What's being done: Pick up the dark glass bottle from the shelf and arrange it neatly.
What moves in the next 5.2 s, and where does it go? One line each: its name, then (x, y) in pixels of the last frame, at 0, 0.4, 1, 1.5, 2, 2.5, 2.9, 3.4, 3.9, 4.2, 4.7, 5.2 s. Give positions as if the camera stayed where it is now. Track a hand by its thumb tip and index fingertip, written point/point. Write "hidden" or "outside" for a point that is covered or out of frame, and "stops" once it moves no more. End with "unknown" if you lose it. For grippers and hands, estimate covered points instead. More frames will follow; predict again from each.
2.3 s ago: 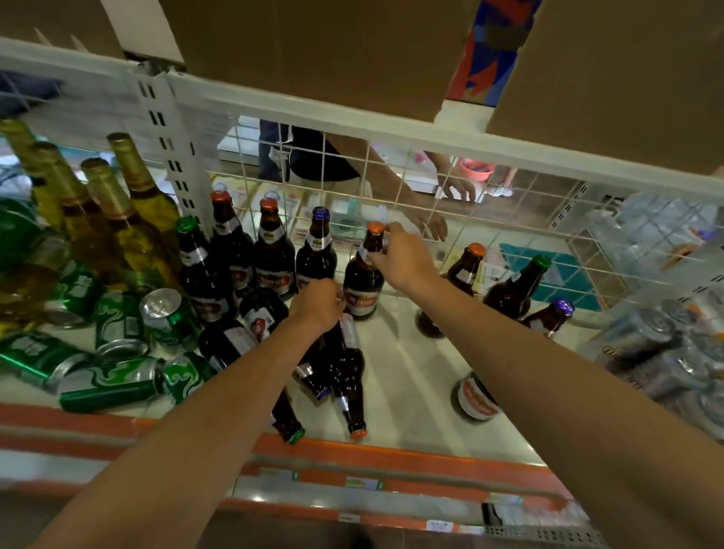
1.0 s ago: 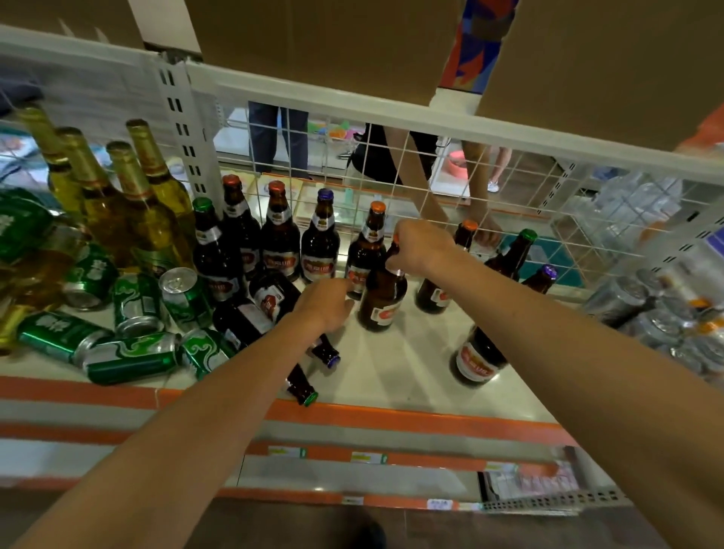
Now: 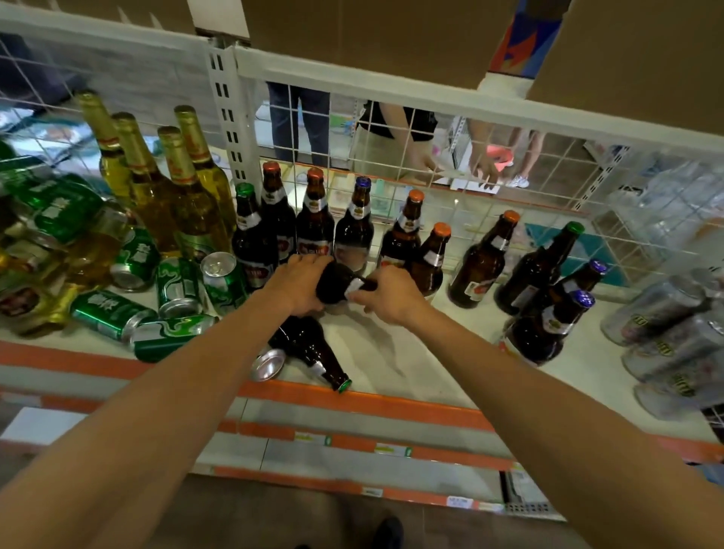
dark glass bottle with purple cap: (339, 284) (375, 269) (378, 271) (382, 263) stops
dark glass bottle with orange cap: (482, 263) (482, 263) (482, 263) (503, 261) (493, 254) (486, 295) (434, 312) (406, 310) stops
dark glass bottle with purple cap: (545, 331) (545, 331) (545, 331) (545, 331) (545, 331) (545, 331) (545, 331) (545, 331) (535, 343) (529, 335) (482, 319) (448, 307)
left hand: (324, 310)/(330, 260) (391, 294)/(367, 267) (398, 271)/(377, 226) (486, 280)/(482, 266) (500, 283)/(473, 268) (502, 323)/(473, 301) (451, 336)/(420, 324) (379, 329)/(375, 311) (492, 342)/(475, 319) (552, 383)/(521, 347) (500, 351)/(474, 331) (477, 345)/(436, 312)
right hand: (350, 296)/(365, 301) (382, 241)/(382, 224) (394, 213)/(403, 192) (517, 238)/(527, 213) (502, 225)/(504, 213) (498, 266)/(506, 259) (452, 282)/(470, 272) (410, 268)/(422, 257) (548, 298)/(550, 280) (563, 313)/(564, 303) (507, 293)/(508, 280) (475, 277)/(468, 264)

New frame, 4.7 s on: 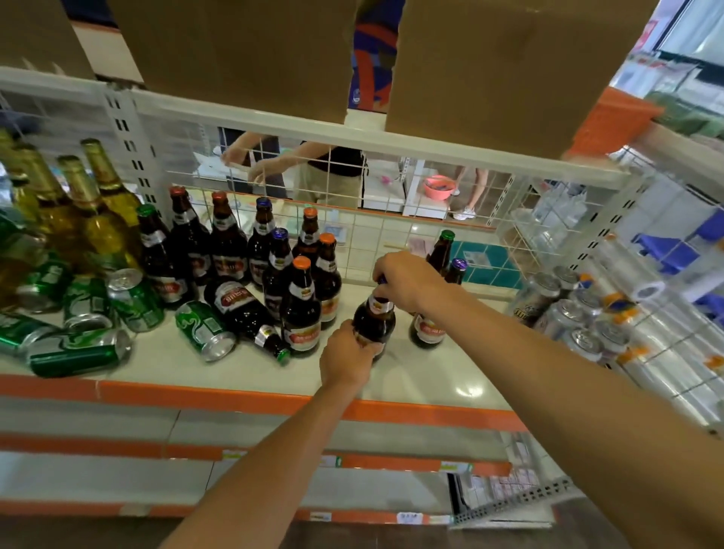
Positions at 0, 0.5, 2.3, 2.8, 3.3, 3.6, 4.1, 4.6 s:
dark glass bottle with purple cap: (373, 318) (342, 309) stops
dark glass bottle with purple cap: (434, 317) (434, 317) (399, 281) (369, 284) (369, 275) stops
dark glass bottle with green cap: (436, 260) (436, 260) (436, 260) (436, 260) (437, 268) (437, 278) (392, 309) (384, 317)
left hand: (381, 343)/(362, 328) (360, 338)/(326, 312) unknown
right hand: (376, 289)/(380, 279) (347, 277)/(344, 266) (395, 264)/(386, 250) (374, 254)/(371, 237) (442, 244)/(441, 231) (441, 253)/(442, 241) (396, 279)/(399, 262) (384, 243)/(390, 235)

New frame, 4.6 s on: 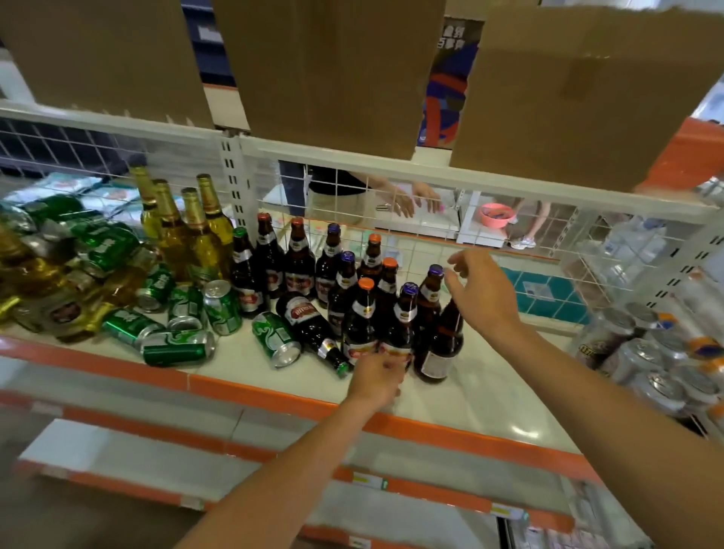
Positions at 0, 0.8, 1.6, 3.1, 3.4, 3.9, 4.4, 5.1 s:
dark glass bottle with green cap: (311, 329) (310, 330) (310, 324) (326, 315) stops
green soda can: (276, 338) (276, 338) (276, 338) (269, 335) (258, 335) (60, 292) outside outside
left hand: (398, 367)/(405, 376) (291, 325)/(304, 305) (284, 327)/(303, 297) (237, 358)/(250, 347) (204, 337)/(216, 325) (19, 308)/(35, 294) outside outside
right hand: (445, 270)/(451, 262) (325, 343)/(329, 339) (319, 338)/(321, 336) (251, 332)/(275, 315) (242, 332)/(270, 307) (46, 290)/(95, 257) outside outside

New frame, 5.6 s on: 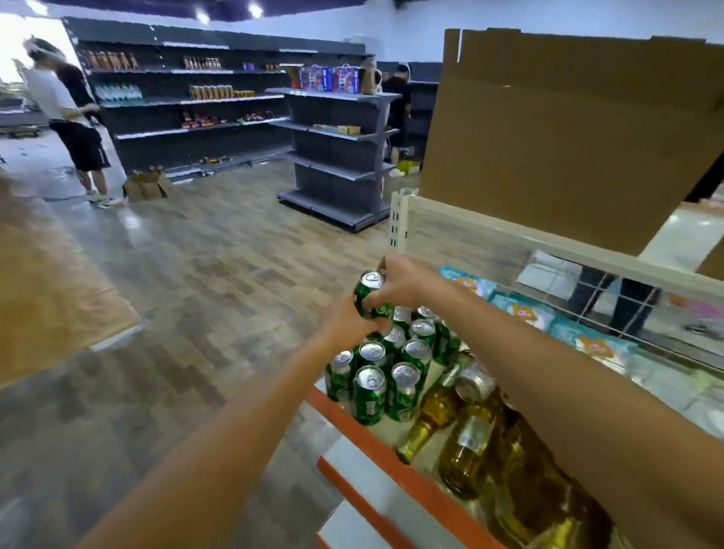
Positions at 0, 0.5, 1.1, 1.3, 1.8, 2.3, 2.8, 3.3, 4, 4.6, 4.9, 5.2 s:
green soda can: (372, 295) (409, 276) (408, 288) stops
green soda can: outside outside outside outside outside outside outside outside outside outside outside (588, 363)
left hand: (389, 324)/(377, 307) (416, 298)/(405, 283) (407, 312)/(404, 293) (406, 312)/(399, 288) (392, 279)/(378, 276) (683, 382)/(644, 366) outside outside outside outside outside (528, 364)/(503, 300)
right hand: (362, 309)/(385, 293) (432, 298)/(451, 306) (425, 307)/(442, 317) (425, 315)/(444, 323) (463, 293)/(484, 300) outside outside outside outside outside outside (550, 337)/(585, 326)

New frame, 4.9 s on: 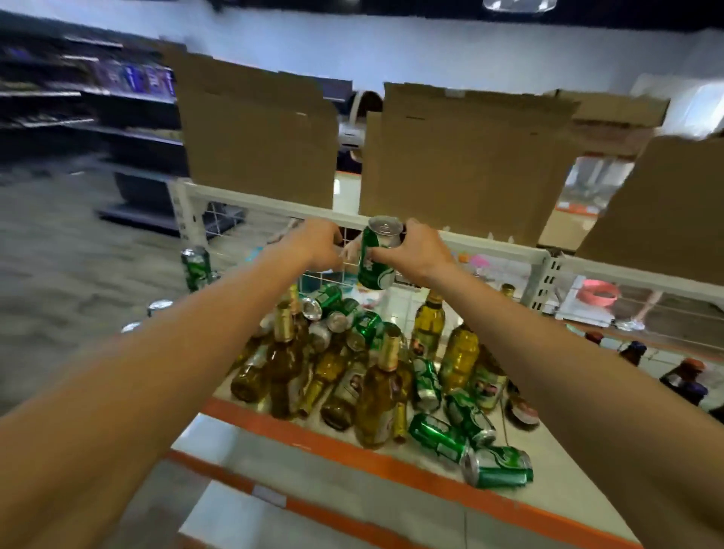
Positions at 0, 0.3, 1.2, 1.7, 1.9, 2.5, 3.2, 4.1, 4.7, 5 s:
green soda can: (379, 252) (239, 254) (177, 271) (185, 276) (183, 273) stops
green soda can: (498, 466) (498, 466) (498, 466) (498, 466) (498, 466) (498, 466) (498, 466) (503, 451) (405, 274) (243, 234)
left hand: (343, 263)/(339, 240) (212, 269)/(208, 237) (183, 288)/(176, 270) (189, 292)/(183, 279) (189, 284)/(174, 266) (318, 231)/(324, 216) (488, 353)/(482, 346) (488, 422)/(483, 412) (367, 267)/(369, 254) (218, 241)/(228, 216)
right hand: (367, 250)/(389, 239) (207, 245)/(246, 241) (202, 279)/(221, 272) (194, 293)/(208, 288) (191, 292)/(213, 291) (354, 251)/(365, 244) (515, 406)/(520, 409) (508, 427)/(527, 441) (393, 249)/(439, 234) (225, 212)/(277, 190)

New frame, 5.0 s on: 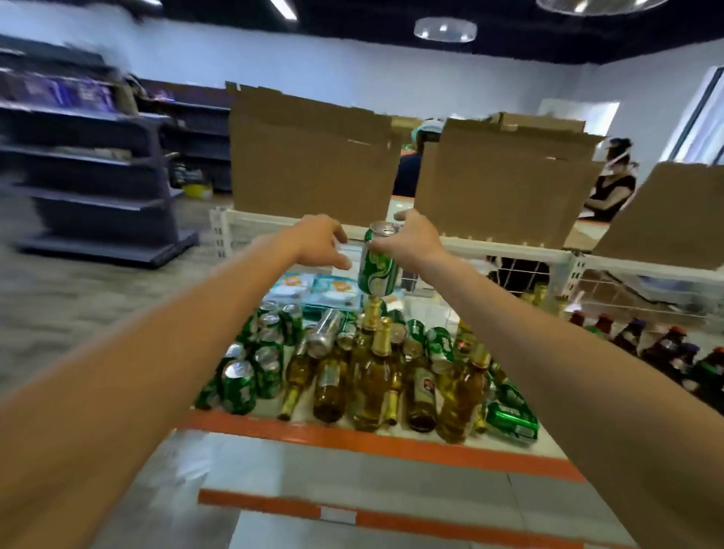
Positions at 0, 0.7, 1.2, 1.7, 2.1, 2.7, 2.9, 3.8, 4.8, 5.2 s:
green soda can: (379, 259) (207, 303) (224, 319) (222, 318) hidden hidden hidden hidden hidden hidden
green soda can: (511, 396) (511, 396) (511, 396) (511, 396) (511, 396) (511, 396) (511, 396) (521, 392) (353, 276) (216, 301)
left hand: (351, 268)/(343, 244) (230, 326)/(220, 310) (238, 342)/(226, 326) (239, 302)/(213, 276) (314, 275)/(305, 255) (519, 327)/(504, 313) (557, 353)/(539, 345) (526, 389)/(518, 384) (342, 294)/(333, 267) (230, 336)/(218, 311)
right hand: (365, 241)/(396, 218) (202, 293)/(228, 274) (245, 301)/(261, 300) (259, 290)/(274, 287) (331, 273)/(340, 266) (520, 331)/(529, 331) (545, 358)/(551, 359) (512, 393)/(530, 379) (338, 276)/(367, 250) (199, 314)/(231, 281)

